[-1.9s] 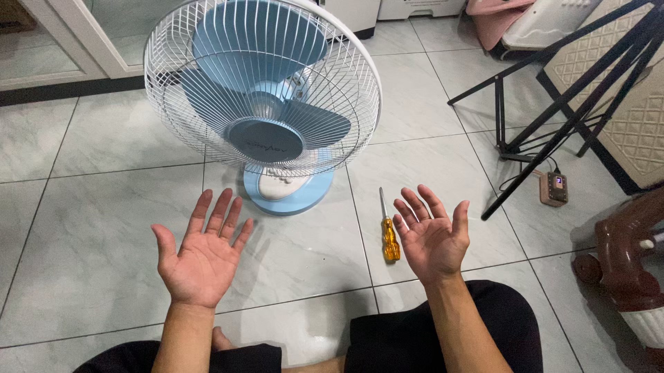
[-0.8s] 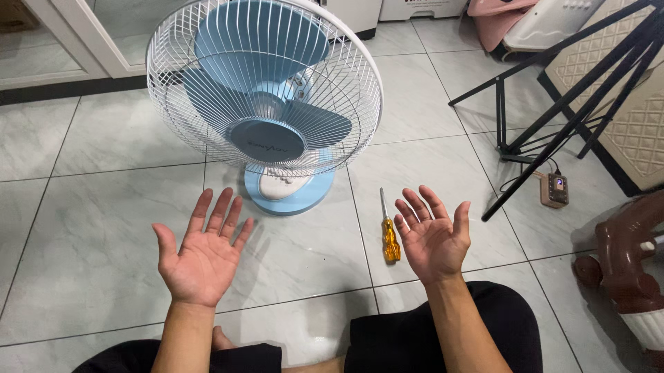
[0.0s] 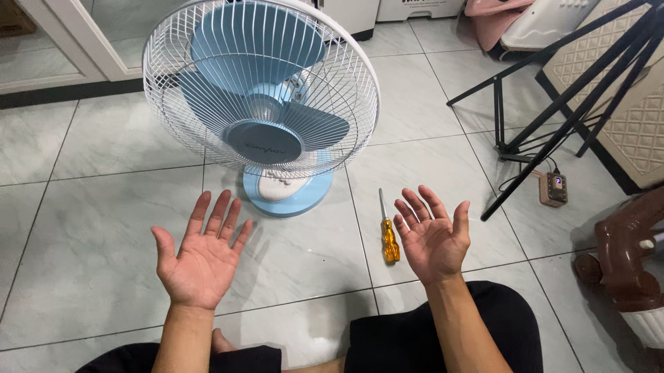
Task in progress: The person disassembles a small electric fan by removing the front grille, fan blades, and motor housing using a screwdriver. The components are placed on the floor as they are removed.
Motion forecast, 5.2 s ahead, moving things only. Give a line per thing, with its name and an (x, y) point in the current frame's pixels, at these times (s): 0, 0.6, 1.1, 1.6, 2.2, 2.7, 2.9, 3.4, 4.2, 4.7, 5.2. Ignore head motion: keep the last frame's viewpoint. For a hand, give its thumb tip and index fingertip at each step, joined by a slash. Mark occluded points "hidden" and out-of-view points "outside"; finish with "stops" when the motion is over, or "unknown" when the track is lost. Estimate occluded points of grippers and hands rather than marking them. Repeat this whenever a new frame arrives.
screwdriver with amber handle: (387, 229) (387, 229) (387, 229) (387, 229) (387, 229) (387, 229) (387, 229) (388, 226) (412, 192) (385, 208) (344, 246)
left hand: (148, 227)/(210, 195) (150, 227)/(210, 194) (160, 219)/(210, 183) (217, 154)/(180, 151) (243, 149)/(163, 134) (232, 143)/(163, 138) (232, 151)/(178, 150) (298, 206)/(307, 200) (246, 203)/(302, 187) (288, 217)/(311, 189) (320, 221)/(327, 211)
right hand: (467, 202)/(419, 190) (468, 202)/(421, 189) (454, 192)/(408, 180) (359, 151)/(383, 98) (339, 142)/(371, 80) (344, 135)/(365, 94) (355, 143)/(366, 111) (376, 238)/(398, 220) (422, 185)/(407, 171) (394, 213)/(380, 200) (347, 254)/(333, 243)

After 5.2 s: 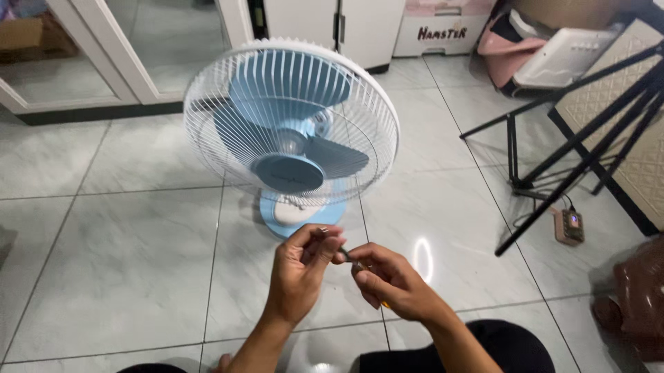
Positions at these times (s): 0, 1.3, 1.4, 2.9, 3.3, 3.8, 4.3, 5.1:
blue and white electric fan: (293, 141) (283, 138) (288, 130) (297, 127) (303, 136) (303, 135) (301, 134) (292, 133)
screwdriver with amber handle: (359, 268) (386, 185) (387, 176) (359, 229) (369, 228) (369, 231) (374, 227) (345, 203)
left hand: (337, 243)/(343, 234) (225, 177)/(237, 169) (231, 176)/(239, 169) (336, 229)/(308, 202) (336, 221)/(318, 209) (293, 162)/(277, 144) (291, 153)/(275, 140) (281, 147)/(261, 137)
right hand: (361, 276)/(347, 265) (367, 176)/(374, 157) (373, 164)/(374, 158) (346, 219)/(344, 222) (353, 219)/(355, 213) (359, 231)/(362, 217) (372, 231)/(371, 214) (346, 213)/(342, 198)

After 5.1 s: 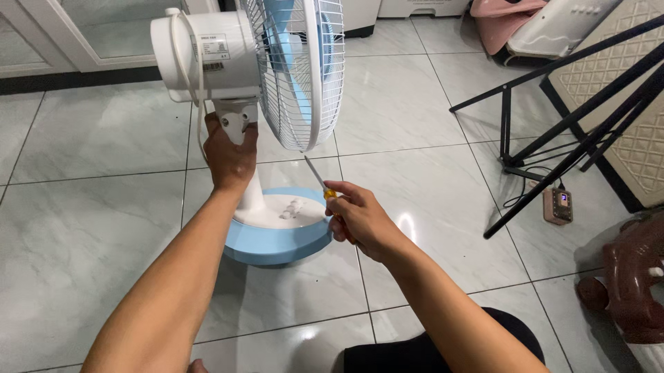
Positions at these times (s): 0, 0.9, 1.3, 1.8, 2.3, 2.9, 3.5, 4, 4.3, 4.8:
screwdriver with amber handle: (330, 195) (328, 190) (330, 189) (329, 187) (332, 190) (333, 182) stops
left hand: (252, 126)/(228, 114) (251, 126)/(230, 116) (252, 125)/(231, 118) (253, 125)/(233, 117) (256, 129)/(241, 117) stops
right hand: (332, 205)/(326, 186) (329, 194)/(320, 180) (334, 186)/(321, 179) (333, 180)/(320, 181) (333, 180)/(324, 185) (336, 188)/(333, 177) (338, 186)/(341, 175) (339, 193)/(339, 176) (341, 180)/(339, 182) (339, 195)/(338, 180)

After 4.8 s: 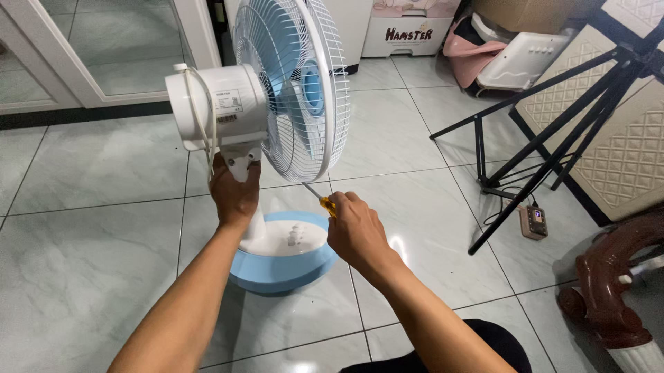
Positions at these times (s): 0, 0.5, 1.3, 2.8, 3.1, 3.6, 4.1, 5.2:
screwdriver with amber handle: (328, 204) (332, 198) (332, 188) (326, 193) (332, 200) (364, 193) (344, 183) (341, 203)
left hand: (255, 160)/(240, 151) (256, 161)/(239, 150) (254, 162)/(236, 151) (253, 163)/(233, 157) (253, 164)/(232, 156) (253, 170)/(230, 157) (254, 173)/(225, 154) (314, 231)/(272, 192)
right hand: (334, 217)/(332, 204) (337, 209)/(338, 196) (337, 196)/(335, 184) (334, 200)/(336, 186) (349, 218)/(342, 198) (335, 187)/(333, 190) (319, 176)/(308, 178) (312, 176)/(299, 179)

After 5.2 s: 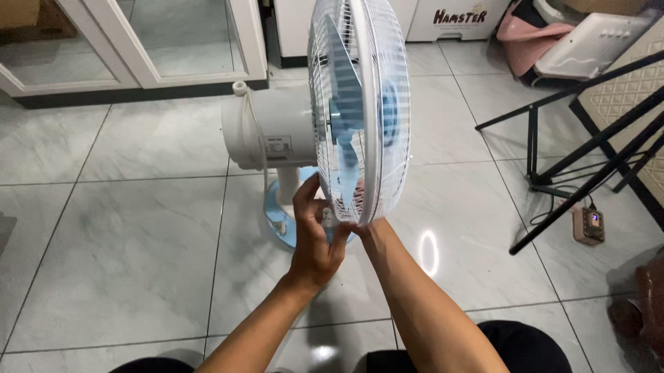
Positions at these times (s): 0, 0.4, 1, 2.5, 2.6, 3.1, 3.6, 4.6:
blue and white electric fan: (322, 130) (325, 130) (323, 133) (321, 148) stops
screwdriver with amber handle: (381, 191) (380, 200) (411, 231) (438, 268) (439, 266) (442, 262) (440, 257) (402, 253)
left hand: (359, 219)/(320, 176) (356, 217)/(324, 175) (357, 218)/(327, 176) (360, 226)/(364, 222) (361, 226)/(364, 222) (361, 224)/(364, 220) stops
right hand: (354, 162)/(339, 164) (361, 175)/(346, 177) (397, 199)/(373, 225) (457, 292)/(452, 273) (456, 290)/(451, 270) (459, 286)/(452, 259) (476, 280)/(448, 256) (420, 276)/(419, 263)

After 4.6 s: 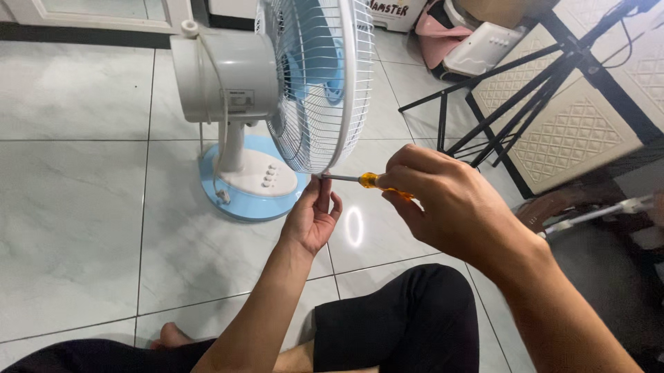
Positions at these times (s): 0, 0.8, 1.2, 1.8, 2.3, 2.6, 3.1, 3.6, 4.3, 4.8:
screwdriver with amber handle: (369, 180) (334, 168) (332, 168) (330, 166) (339, 164) (350, 165) (361, 166) (358, 163) (355, 160) (355, 159)
right hand: (383, 197)/(383, 187) (360, 171)/(361, 146) (367, 172)/(367, 155) (371, 168)/(363, 152) (364, 164)/(365, 145) (367, 170)/(369, 151) (370, 168)/(378, 150) (373, 163)/(377, 151) (368, 162)/(373, 140) (372, 160)/(372, 141)

